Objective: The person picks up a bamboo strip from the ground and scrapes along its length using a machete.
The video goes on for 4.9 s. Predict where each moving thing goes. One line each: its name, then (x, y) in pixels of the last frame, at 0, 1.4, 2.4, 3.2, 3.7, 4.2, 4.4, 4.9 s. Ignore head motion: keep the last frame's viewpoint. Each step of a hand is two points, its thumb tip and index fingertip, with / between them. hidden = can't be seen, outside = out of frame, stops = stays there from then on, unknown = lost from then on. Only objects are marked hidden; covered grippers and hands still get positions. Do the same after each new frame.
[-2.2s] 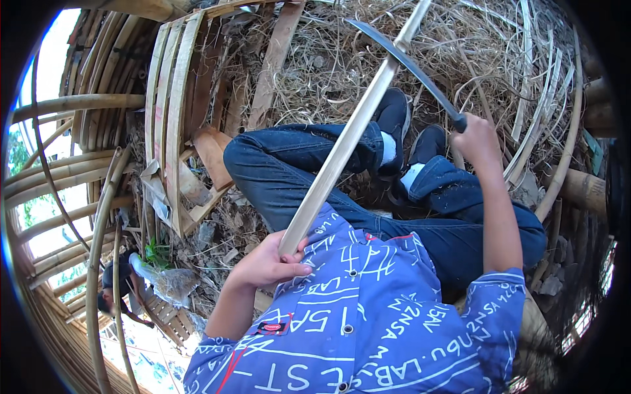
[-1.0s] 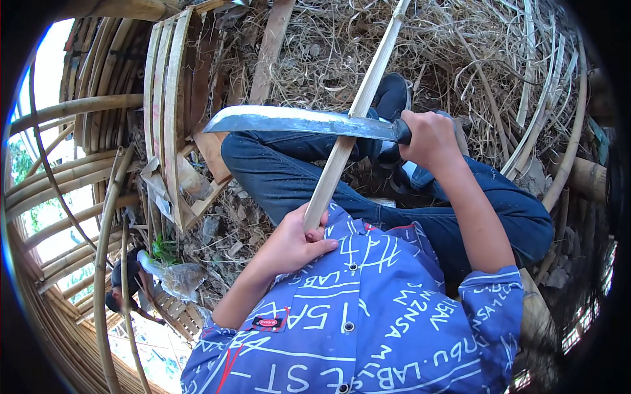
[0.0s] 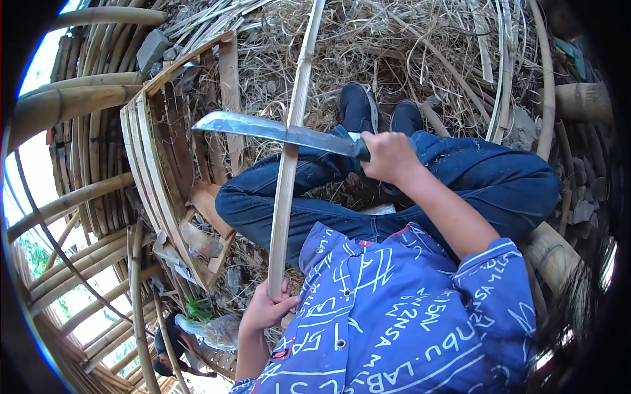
long pale bamboo strip: (292, 143) (312, 114) (311, 112) (315, 112) (331, 118) (324, 127) (321, 127) (327, 136)
machete with black handle: (298, 136) (334, 74) (323, 80) (297, 160) (325, 79) (293, 136) (283, 171) (302, 169)
left hand: (301, 298)/(284, 289) (296, 300)/(283, 294) (288, 269)/(294, 286) (293, 264)/(295, 280) (300, 273)/(299, 290) (305, 273)/(303, 283) (324, 268)/(311, 269) (337, 256)/(334, 241)
right hand: (367, 154)/(370, 140) (393, 88)/(393, 78) (378, 94)/(380, 85) (360, 149)/(361, 139) (379, 96)/(382, 86) (358, 176)/(358, 166) (351, 204)/(356, 197) (368, 205)/(370, 197)

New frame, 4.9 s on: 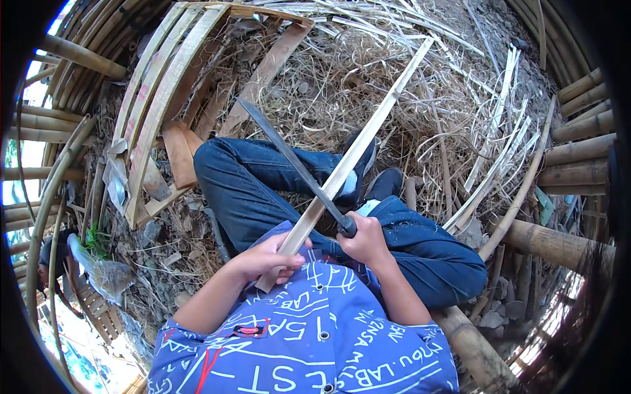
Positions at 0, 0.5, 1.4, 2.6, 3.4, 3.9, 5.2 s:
long pale bamboo strip: (351, 158) (342, 149) (335, 154) (341, 138) (344, 138) (341, 143) (336, 153)
machete with black handle: (301, 169) (263, 195) (271, 187) (313, 134) (244, 202) (262, 202) (346, 137)
left hand: (307, 257)/(303, 244) (282, 247)/(274, 241) (269, 240)/(266, 235) (255, 253)/(251, 246) (261, 242)/(256, 236) (259, 243)/(257, 235) (270, 255)/(259, 253)
right hand: (340, 228)/(344, 223) (317, 240)/(321, 230) (340, 210)/(348, 202) (373, 171)/(379, 165) (311, 234)/(318, 223) (330, 218)/(336, 211) (355, 204)/(363, 199)

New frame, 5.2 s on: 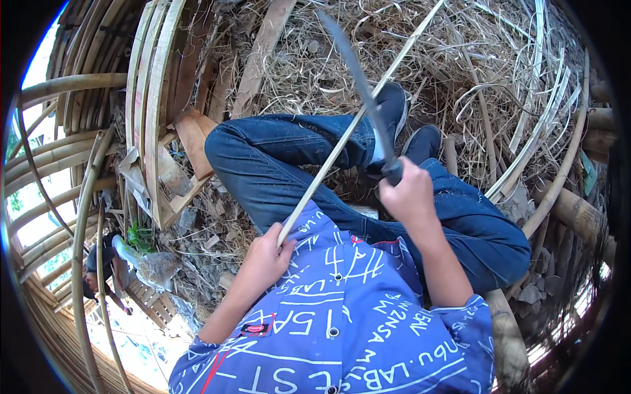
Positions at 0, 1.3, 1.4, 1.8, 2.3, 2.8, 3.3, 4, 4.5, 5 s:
long pale bamboo strip: (357, 119) (354, 126) (359, 122) (356, 111) (356, 87) (360, 87) (347, 120) (347, 120) (349, 108) (357, 116)
machete with black handle: (367, 98) (343, 110) (403, 77) (409, 70) (393, 63) (387, 96) (380, 113) (404, 125) (393, 113) (314, 121)
left hand: (295, 241)/(283, 239) (280, 234)/(269, 230) (283, 236)/(273, 232) (279, 231)/(268, 227) (275, 219)/(265, 219) (282, 212)/(266, 214) (386, 358)/(429, 327) (435, 327)/(448, 310) (277, 228)/(265, 210) (298, 238)/(293, 223)
right hand: (385, 177)/(394, 170) (411, 156)/(418, 148) (445, 133)/(450, 131) (439, 128)/(442, 128) (411, 129)/(416, 127) (359, 166)/(368, 173) (355, 166)/(362, 173) (376, 176)/(382, 175) (378, 174)/(383, 176) (356, 210)/(364, 205)

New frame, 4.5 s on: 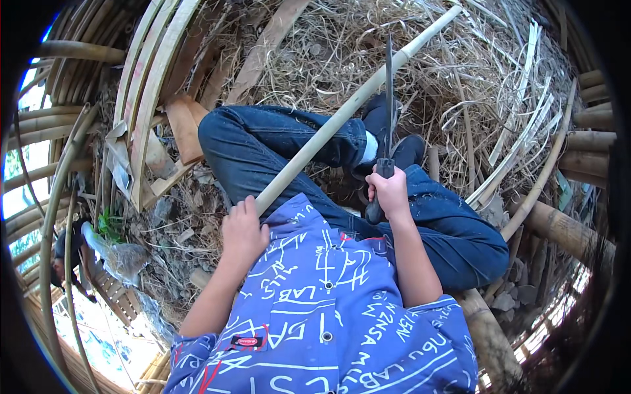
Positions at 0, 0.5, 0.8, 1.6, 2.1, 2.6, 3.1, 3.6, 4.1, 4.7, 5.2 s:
long pale bamboo strip: (349, 108) (358, 115) (355, 125) (354, 127) (352, 129) (355, 125) (355, 125) (358, 110) (340, 119) (333, 114) (329, 105)
machete with black handle: (388, 118) (319, 114) (347, 151) (364, 126) (362, 129) (357, 132) (362, 129) (373, 126) (369, 126) (321, 128) (343, 125)
left hand: (264, 219)/(254, 199) (289, 227)/(281, 215) (224, 163)/(213, 155) (274, 227)/(270, 219) (275, 226)/(269, 222) (257, 198)/(253, 197) (271, 192)/(264, 153) (306, 181)/(296, 171) (296, 180)/(295, 192) (280, 196)/(277, 194) (277, 173)/(261, 173)
right hand: (368, 173)/(373, 175) (350, 203)/(357, 199) (360, 208)/(364, 204) (375, 206)/(380, 204) (374, 206)/(378, 204) (375, 208)/(377, 206) (375, 205)/(376, 202) (380, 203)/(384, 202) (379, 206)/(382, 204) (345, 203)/(355, 200) (351, 203)/(363, 202)

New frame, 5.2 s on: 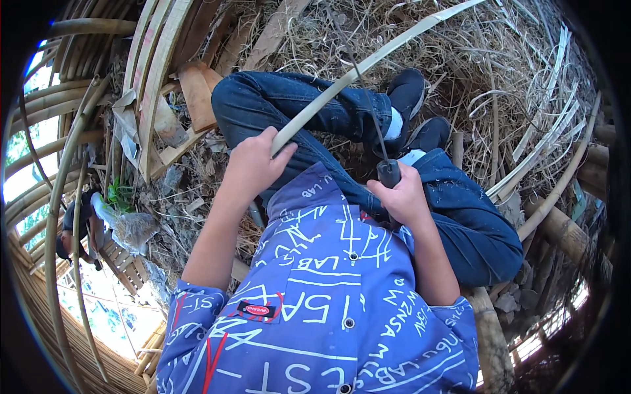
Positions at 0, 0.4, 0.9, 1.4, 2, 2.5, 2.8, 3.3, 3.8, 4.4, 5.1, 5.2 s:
long pale bamboo strip: (353, 75) (381, 83) (380, 77) (383, 84) (385, 81) (390, 77) (389, 79) (389, 85) (374, 78) (388, 79) (386, 81) (382, 86)
machete with black handle: (367, 97) (368, 98) (356, 94) (319, 100) (388, 73) (284, 122) (300, 123) (324, 110) (418, 77) (289, 129) (342, 98) (384, 81)
left hand: (293, 144)/(275, 143) (322, 166)/(299, 156) (319, 165)/(299, 145) (319, 180)/(312, 169) (311, 166)/(304, 174) (310, 163)/(306, 165) (308, 168)/(302, 169) (310, 173)/(302, 174) (286, 167)/(279, 170) (313, 169)/(312, 173) (310, 176)/(307, 184) (308, 179)/(305, 188)
right hand: (371, 181)/(383, 181) (371, 180)/(383, 181) (369, 182)/(379, 180) (365, 162)/(371, 154) (413, 134)/(421, 132) (353, 174)/(363, 167) (372, 166)/(383, 157) (396, 155)/(405, 144) (447, 145)/(454, 141) (359, 171)/(367, 161) (409, 143)/(420, 135) (428, 138)/(437, 131)

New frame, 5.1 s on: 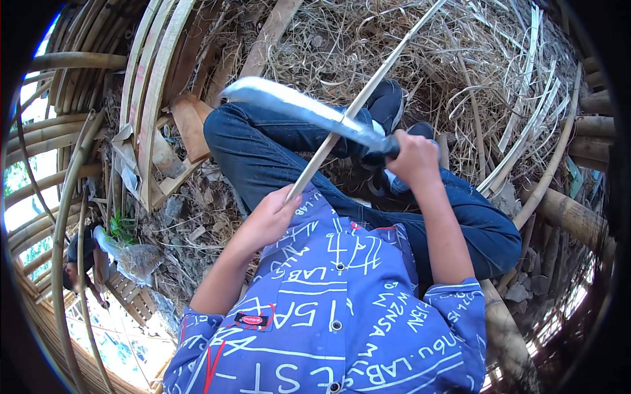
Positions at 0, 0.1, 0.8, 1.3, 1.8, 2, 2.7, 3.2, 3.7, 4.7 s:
long pale bamboo strip: (363, 96) (359, 101) (351, 96) (367, 93) (354, 97) (359, 85) (357, 88) (358, 89) (366, 89) (364, 82)
machete with black handle: (325, 117) (363, 96) (340, 106) (376, 77) (355, 83) (376, 71) (328, 108) (382, 60) (397, 55) (362, 83)
left hand: (300, 193)/(299, 202) (299, 197)/(297, 206) (284, 201)/(282, 213) (288, 203)/(284, 212) (276, 211)/(276, 219) (280, 206)/(277, 217) (280, 207)/(280, 212) (278, 212)/(277, 221) (271, 215)/(271, 220) (267, 205)/(261, 224)
right hand: (394, 152)/(403, 142) (411, 144)/(420, 136) (390, 160)/(398, 149) (424, 119)/(432, 114) (409, 130)/(415, 121) (422, 118)/(426, 113) (389, 147)/(395, 136) (418, 106)/(425, 101) (429, 100)/(434, 96) (421, 102)/(422, 98)

